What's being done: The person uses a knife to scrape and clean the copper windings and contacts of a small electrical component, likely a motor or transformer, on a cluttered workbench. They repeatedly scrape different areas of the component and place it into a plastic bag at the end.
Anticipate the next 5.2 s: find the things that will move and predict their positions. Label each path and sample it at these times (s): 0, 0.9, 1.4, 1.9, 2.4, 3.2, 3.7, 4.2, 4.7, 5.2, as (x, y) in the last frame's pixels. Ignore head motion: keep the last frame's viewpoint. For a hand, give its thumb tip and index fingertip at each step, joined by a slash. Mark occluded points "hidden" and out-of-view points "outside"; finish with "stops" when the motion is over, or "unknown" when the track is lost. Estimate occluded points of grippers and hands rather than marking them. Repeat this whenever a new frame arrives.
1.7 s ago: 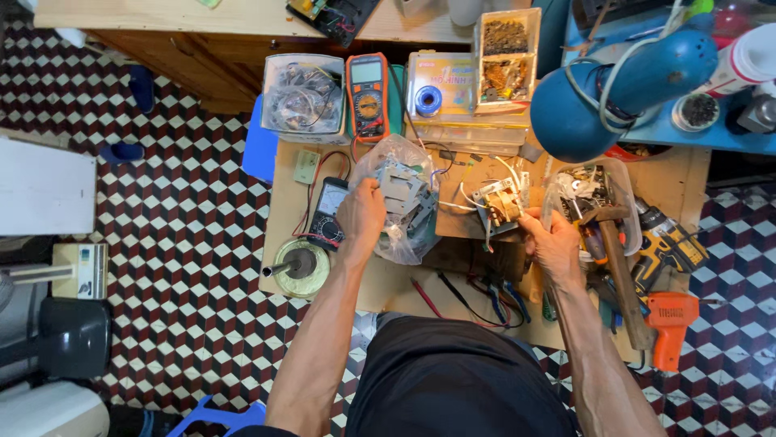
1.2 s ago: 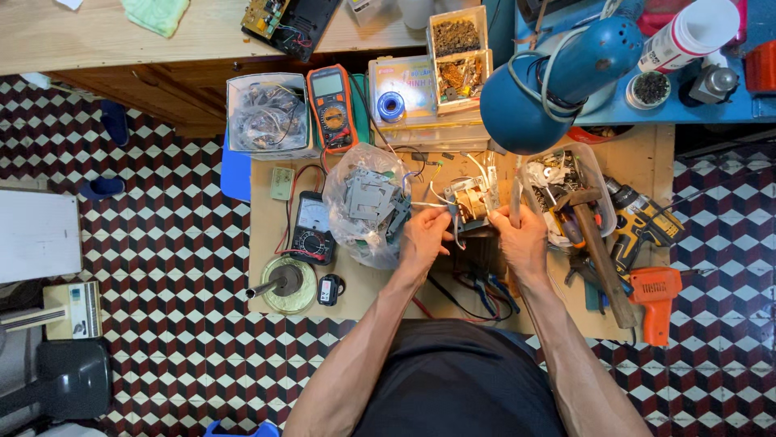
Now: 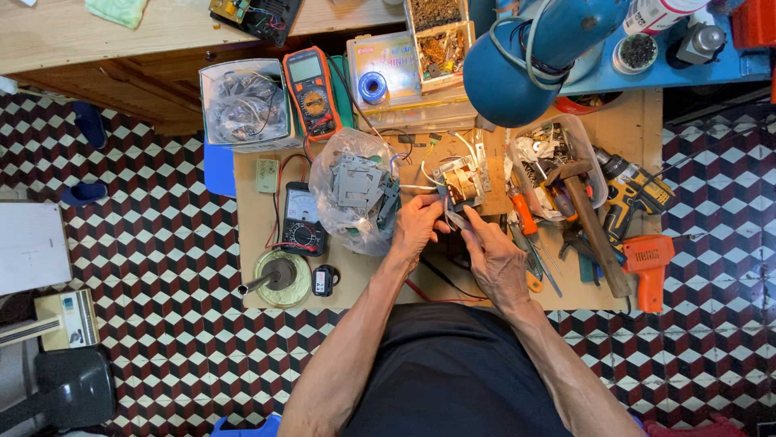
knife with wooden handle: (461, 223) (474, 218) (477, 219) (481, 218) (481, 211) (486, 199) (495, 193) (469, 197) (492, 196) (500, 193)
right hand: (466, 235)/(468, 208) (477, 231)/(479, 202) (479, 228)/(482, 200) (483, 229)/(491, 199) (485, 226)/(490, 200) (491, 212)/(492, 192) (486, 201)/(495, 217) (467, 206)/(471, 213) (483, 204)/(481, 214) (484, 202)/(483, 200)

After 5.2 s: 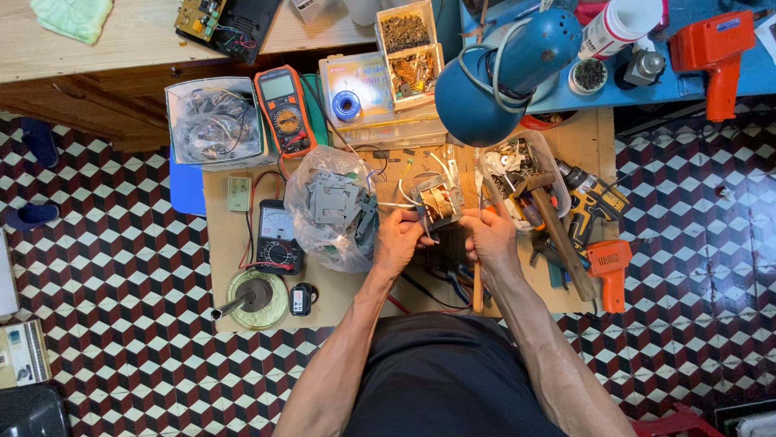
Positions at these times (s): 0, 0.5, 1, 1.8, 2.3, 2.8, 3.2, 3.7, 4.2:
knife with wooden handle: (478, 209) (485, 204) (505, 268) (503, 281) (505, 235) (496, 261) (489, 282) (490, 292) (485, 276)
E-shaped metal plate: hidden (447, 205) (488, 191) (339, 201) stops
thin metal strip: (455, 177) (455, 177) (455, 177) (455, 177) (492, 170) (330, 210) hidden hidden hidden
left hand: (425, 219)/(421, 221) (422, 219)/(420, 221) (422, 218)/(420, 221) (420, 223)/(418, 225) (414, 225)/(412, 222) (406, 231)/(408, 223) (420, 226)/(423, 227) (412, 222)/(414, 222) (411, 222)/(412, 221)
right hand: (464, 219)/(462, 216) (463, 211)/(464, 217) (511, 207)/(511, 213) (484, 206)/(478, 210) (482, 175)/(483, 175) (362, 199)/(368, 202) (470, 225)/(466, 233) (470, 222)/(464, 224) (460, 213)/(460, 220)

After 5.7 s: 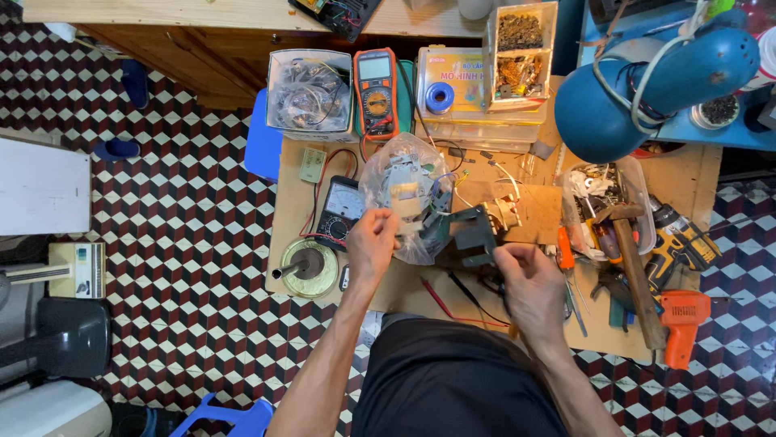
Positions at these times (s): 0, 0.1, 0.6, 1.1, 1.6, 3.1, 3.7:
clear plastic bag of metal plates: (406, 194) (406, 194) (405, 195) (400, 195) (394, 192) (385, 191) (332, 202)
E-shaped metal plate: (406, 200) (405, 194) (398, 184) hidden hidden hidden hidden
dark E-shaped metal plate: (473, 234) (444, 222) hidden hidden hidden hidden hidden
left hand: (395, 219)/(394, 219) (393, 201)/(391, 200) (385, 175)/(372, 144) (360, 152)/(359, 157) (346, 148)/(349, 155) (346, 249)/(351, 241) (323, 269)/(330, 265)
right hand: (501, 250)/(501, 250) (469, 237)/(470, 240) (422, 241)/(424, 237) (439, 259)/(446, 246) (423, 141)/(429, 144) (403, 116)/(406, 141) (333, 139)/(347, 178)

